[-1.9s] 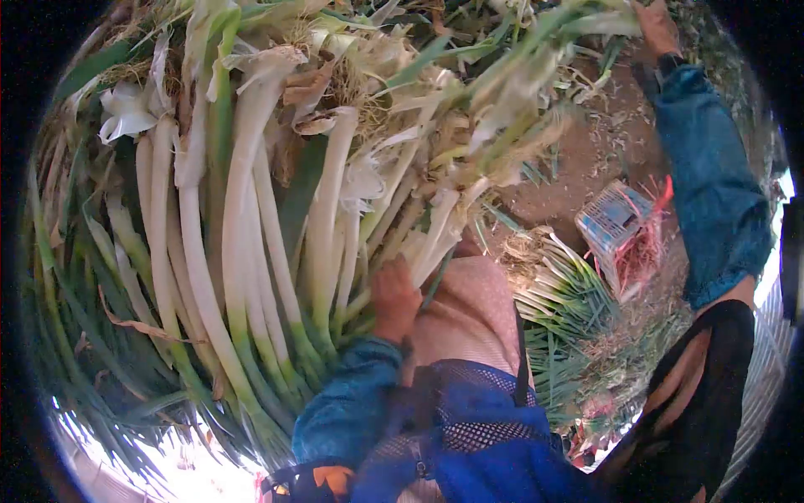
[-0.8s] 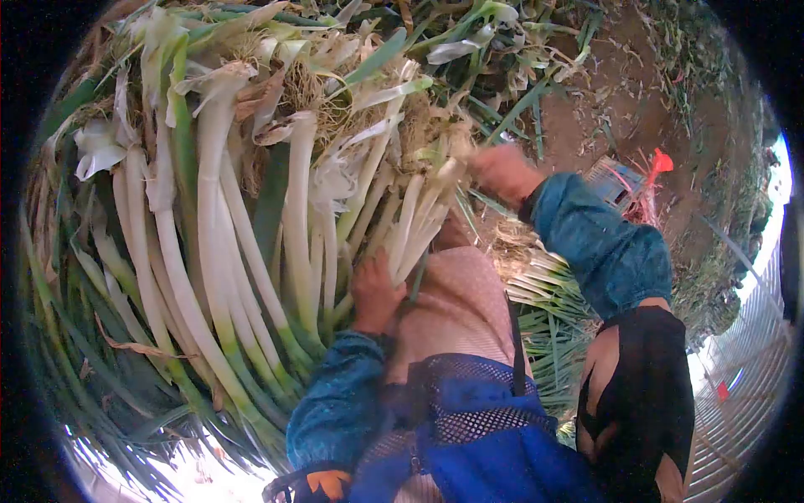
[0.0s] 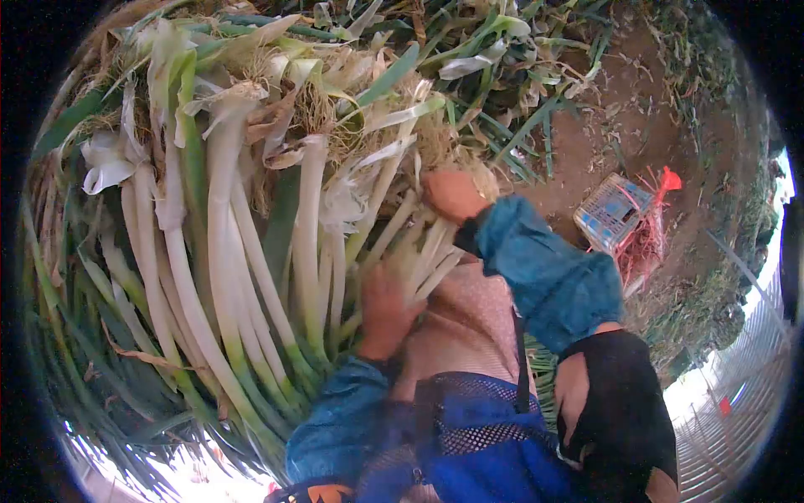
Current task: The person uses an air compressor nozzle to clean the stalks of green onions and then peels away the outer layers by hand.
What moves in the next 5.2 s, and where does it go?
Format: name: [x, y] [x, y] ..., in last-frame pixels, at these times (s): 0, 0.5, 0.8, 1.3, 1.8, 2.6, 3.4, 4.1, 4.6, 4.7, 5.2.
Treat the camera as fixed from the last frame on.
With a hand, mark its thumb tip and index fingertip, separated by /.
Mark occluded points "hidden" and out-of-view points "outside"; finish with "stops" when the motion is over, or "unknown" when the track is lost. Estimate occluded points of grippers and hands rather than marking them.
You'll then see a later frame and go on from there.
bunch of peeled green onions: [412, 272] [415, 281] [417, 281] [413, 284] [412, 282] [410, 283] [405, 273] [370, 295] [393, 257] [390, 264] [393, 278]
green onion with loose white skin: [362, 229] [362, 229] [362, 229] [362, 229] [362, 229] [362, 229] [362, 229] [392, 211] [449, 212] [449, 239] [436, 259]
left hand: [419, 301]/[395, 266] [404, 266]/[391, 265] [402, 270]/[393, 268] [397, 271]/[393, 265] [393, 269]/[380, 251] [409, 278]/[380, 250] [405, 289]/[376, 254] [344, 290]/[309, 265] [455, 261]/[424, 217] [453, 286]/[430, 248] [427, 290]/[415, 281]
right hand: [428, 191]/[432, 188] [442, 197]/[445, 194] [604, 53]/[606, 43] [513, 81]/[513, 74] [435, 202]/[439, 199] [456, 243]/[453, 234] [427, 153]/[434, 127] [499, 43]/[496, 41] [522, 43]/[509, 29] [541, 49]/[543, 39] [478, 129]/[489, 109]

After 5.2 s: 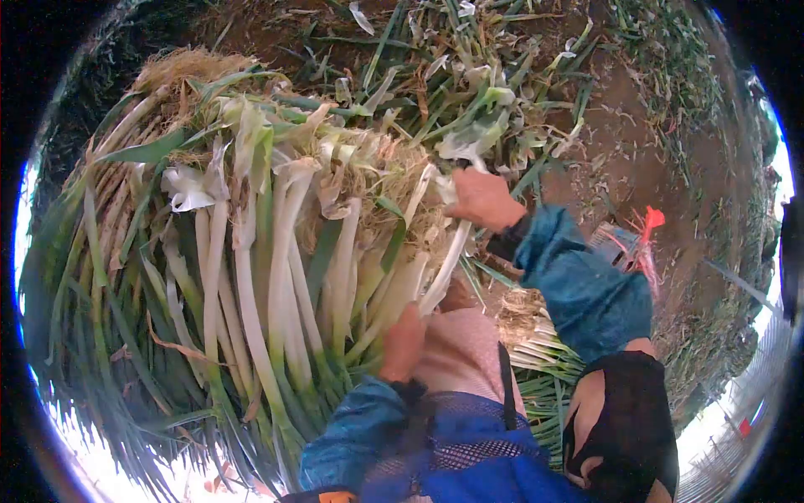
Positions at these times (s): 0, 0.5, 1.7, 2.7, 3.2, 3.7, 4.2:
bunch of peeled green onions: [396, 308] [379, 317] [361, 315] [296, 352] [339, 332] [351, 327] [345, 328]
long green onion with torn white skin: [211, 340] [211, 340] [211, 340] [218, 351] [310, 378] [328, 370] [325, 376]
left hand: [422, 317]/[413, 312] [369, 340]/[354, 319] [348, 318]/[327, 302] [250, 338]/[218, 321] [352, 357]/[300, 332] [350, 347]/[309, 328] [346, 348]/[319, 337]
right hand: [456, 195]/[465, 179] [464, 188]/[464, 144] [441, 64]/[445, 48] [298, 211]/[293, 185] [340, 224]/[326, 208] outside [317, 153]/[310, 144]

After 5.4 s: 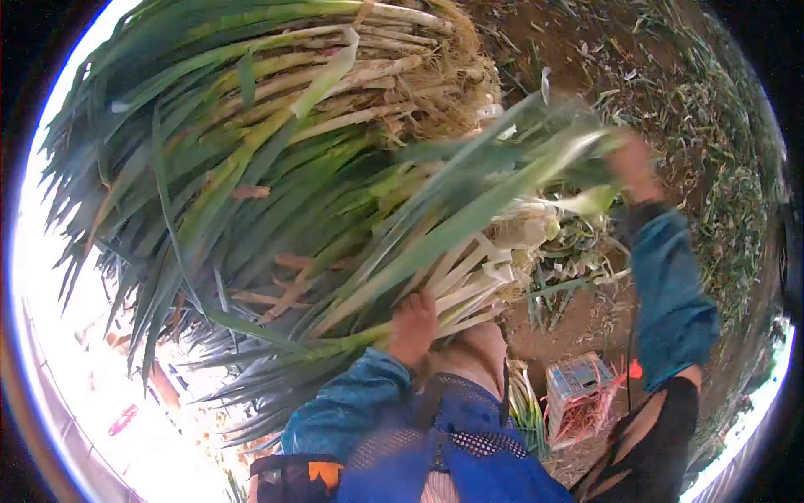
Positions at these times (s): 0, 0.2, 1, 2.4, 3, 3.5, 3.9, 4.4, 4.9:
bunch of peeled green onions: [427, 308] [423, 301] [417, 299] [403, 312] [427, 295] [433, 299] [430, 317] [421, 329] [424, 329]
left hand: [425, 313]/[421, 292] [425, 310]/[421, 291] [422, 311]/[419, 297] [392, 321]/[393, 312] [422, 297]/[407, 270] [429, 308]/[416, 284] [431, 317]/[421, 296] [427, 332]/[417, 311] [426, 330]/[419, 307]
right hand: [591, 157]/[592, 143] [645, 124]/[655, 88] [615, 115]/[619, 101] [562, 155]/[558, 151] [480, 214]/[485, 200] [525, 190]/[536, 175] [538, 180]/[539, 176] [472, 185]/[452, 150] [584, 149]/[592, 134]

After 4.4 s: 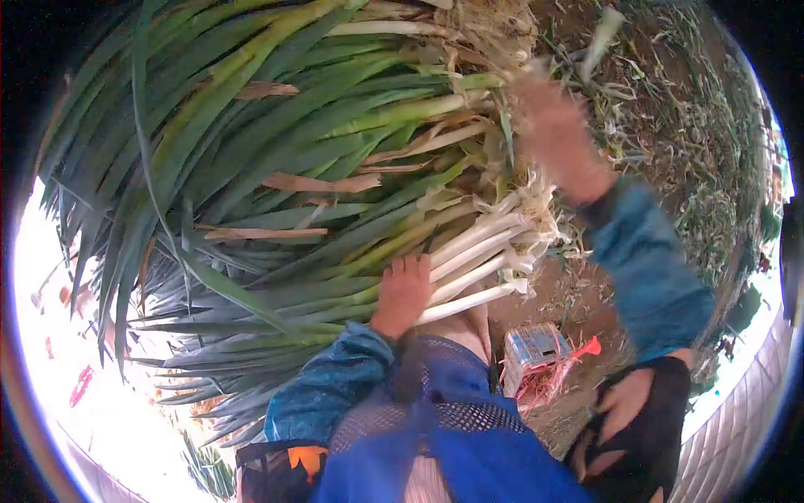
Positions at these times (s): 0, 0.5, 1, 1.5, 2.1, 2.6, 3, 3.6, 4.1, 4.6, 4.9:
bunch of peeled green onions: [425, 283] [427, 283] [421, 270] [444, 279] [439, 279] [439, 282] [433, 287] [430, 293] [421, 290] [420, 290] [427, 287]
left hand: [429, 287]/[422, 261] [428, 284]/[423, 257] [425, 245]/[407, 212] [445, 284]/[429, 243] [444, 289]/[432, 248] [445, 292]/[431, 250] [445, 299]/[431, 256] [442, 306]/[430, 261] stops
right hand: [520, 133]/[514, 90] [617, 131]/[626, 120] [506, 185]/[531, 166] [540, 208]/[541, 202] [541, 192]/[543, 188] [509, 215]/[511, 211] [523, 201]/[521, 190] [570, 190]/[576, 187] [389, 251]/[384, 212] [389, 260]/[391, 242] [389, 254]/[394, 246]

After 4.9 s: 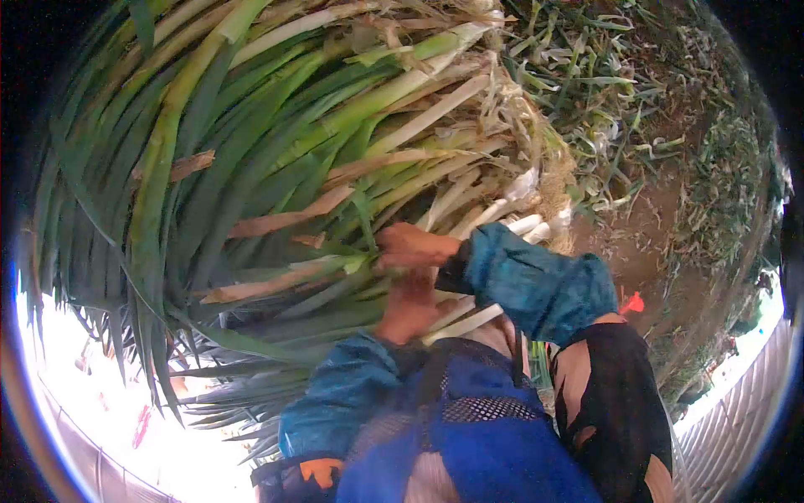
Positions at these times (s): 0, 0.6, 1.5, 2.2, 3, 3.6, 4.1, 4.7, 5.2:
bunch of peeled green onions: [433, 289] [437, 292] [432, 284] [428, 304] [432, 299] [431, 303] [435, 298] [423, 302] [427, 302]
left hand: [454, 304]/[431, 265] [450, 298]/[425, 259] [421, 269]/[390, 243] [438, 299]/[419, 273] [436, 297]/[418, 271] [431, 268]/[422, 265] [431, 269]/[418, 269] stops
right hand: [380, 268]/[388, 253] [472, 209]/[464, 189] [662, 154]/[660, 138] [468, 258]/[473, 239] [470, 222]/[469, 205] [471, 262]/[478, 245] [536, 200]/[544, 195] [460, 208]/[458, 199] [551, 164]/[553, 160]

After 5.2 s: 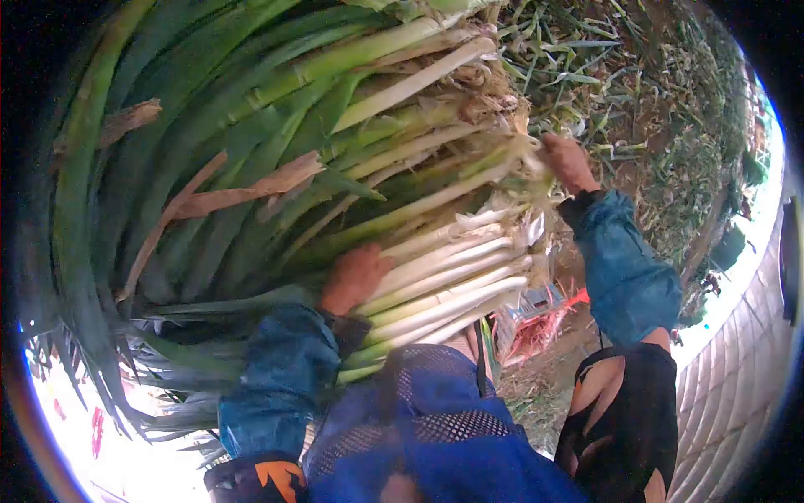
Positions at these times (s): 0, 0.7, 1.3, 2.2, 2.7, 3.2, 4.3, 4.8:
bunch of peeled green onions: [389, 296] [403, 279] [407, 283] [400, 288] [397, 290] [400, 288] [400, 302] [400, 301]
right hand: [532, 155]/[534, 150] [586, 175]/[584, 165] [584, 153]/[587, 158] [505, 205]/[512, 191] [442, 196]/[432, 177] [497, 172]/[490, 163] [464, 249]/[470, 243] [467, 208]/[468, 175]

